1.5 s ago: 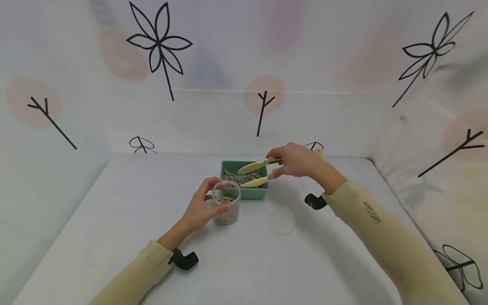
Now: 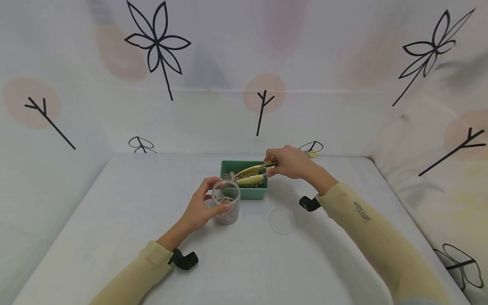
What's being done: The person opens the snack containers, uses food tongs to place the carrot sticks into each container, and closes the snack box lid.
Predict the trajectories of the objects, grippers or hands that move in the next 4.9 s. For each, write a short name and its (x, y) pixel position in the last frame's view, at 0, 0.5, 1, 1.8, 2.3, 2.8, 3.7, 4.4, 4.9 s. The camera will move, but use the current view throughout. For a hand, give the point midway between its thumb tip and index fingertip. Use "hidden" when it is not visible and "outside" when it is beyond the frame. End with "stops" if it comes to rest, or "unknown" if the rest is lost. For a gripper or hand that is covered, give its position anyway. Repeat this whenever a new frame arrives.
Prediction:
yellow food tongs: (265, 170) (269, 165) (271, 158) (264, 165) (263, 176) (263, 177) (272, 165) (270, 166) (268, 170)
bunch of small pinkish sticks: (233, 177) (237, 170) (236, 161) (221, 175) (223, 187) hidden hidden hidden hidden
right hand: (273, 170) (280, 165) (283, 157) (276, 166) (275, 177) (274, 178) (282, 164) (275, 165) (271, 169)

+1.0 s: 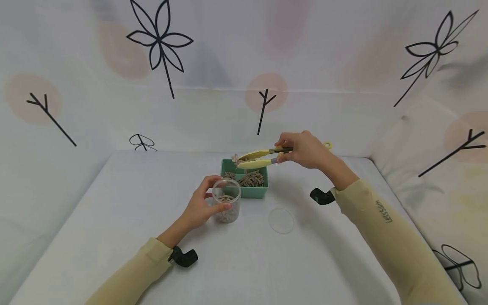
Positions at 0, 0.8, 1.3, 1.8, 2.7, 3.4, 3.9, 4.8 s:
yellow food tongs: (272, 157) (265, 165) (264, 175) (264, 176) (272, 164) (271, 165) stops
bunch of small pinkish sticks: (237, 160) (223, 174) (224, 186) hidden hidden hidden hidden hidden
bunch of small pinkish sticks: hidden hidden hidden hidden hidden hidden (246, 180) (239, 170)
right hand: (284, 156) (277, 165) (276, 177) (275, 177) (283, 163) (276, 165) (272, 168) (277, 165)

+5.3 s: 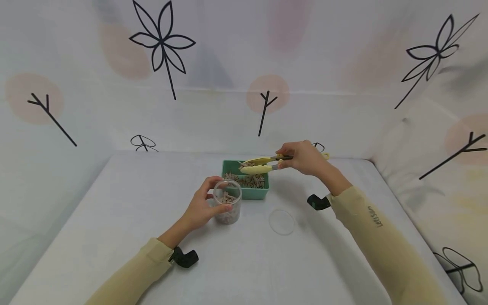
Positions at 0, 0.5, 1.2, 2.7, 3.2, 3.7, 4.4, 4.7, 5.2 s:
yellow food tongs: (274, 164) (272, 158) (260, 171) (264, 166) (270, 165) (264, 173) (258, 174) (256, 176) (259, 178)
bunch of small pinkish sticks: (243, 165) (238, 162) (225, 183) hidden hidden hidden hidden hidden hidden
right hand: (284, 162) (283, 156) (271, 170) (274, 164) (280, 163) (269, 171) (261, 173) (260, 176) (263, 181)

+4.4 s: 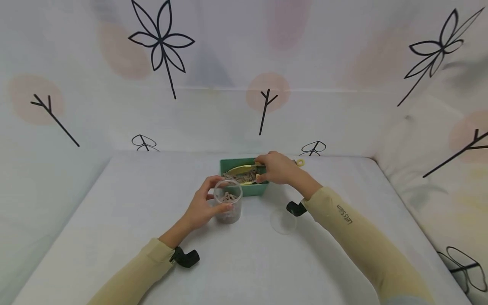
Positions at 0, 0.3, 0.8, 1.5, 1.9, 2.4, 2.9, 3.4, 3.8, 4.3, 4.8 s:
yellow food tongs: (258, 173) (257, 175) (259, 178) (264, 173) (266, 165) (270, 161) (262, 174) (259, 180) (260, 177) (275, 166) (275, 166)
bunch of small pinkish sticks: hidden (233, 179) (234, 181) (232, 175) (236, 166) (235, 161) (225, 180) (224, 187) hidden hidden hidden
right hand: (262, 172) (261, 175) (264, 180) (274, 172) (277, 164) (282, 160) (274, 175) (270, 180) (272, 177) (287, 163) (285, 164)

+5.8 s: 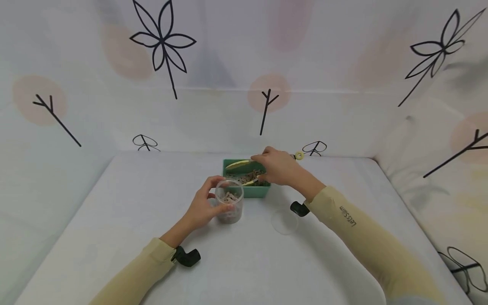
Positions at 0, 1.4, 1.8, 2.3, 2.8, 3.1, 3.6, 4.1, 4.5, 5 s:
yellow food tongs: (257, 169) (269, 171) (258, 177) (257, 175) (256, 178) (260, 174) (269, 165) (270, 160) (265, 173) (261, 182)
bunch of small pinkish sticks: hidden hidden hidden hidden (238, 182) (235, 178) (238, 168) (233, 161) (224, 178) (223, 189)
right hand: (261, 171) (279, 174) (272, 178) (270, 175) (272, 178) (277, 176) (287, 168) (289, 162) (284, 176) (279, 185)

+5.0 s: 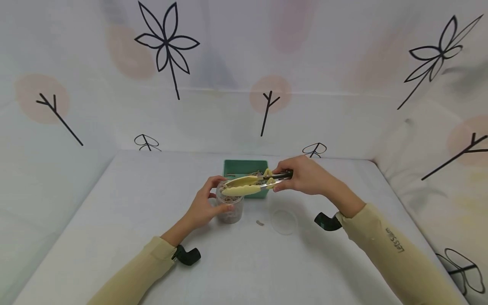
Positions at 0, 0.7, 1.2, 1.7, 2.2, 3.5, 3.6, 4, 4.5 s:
yellow food tongs: (262, 182) (275, 165) (277, 161) (265, 162) (261, 160) (260, 166) (260, 166) (267, 162) (272, 156)
bunch of small pinkish sticks: hidden hidden hidden hidden hidden (236, 178) (235, 178) (238, 171) (240, 162)
right hand: (280, 186) (293, 168) (295, 159) (275, 155) (276, 156) (275, 165) (275, 166) (284, 161) (294, 155)

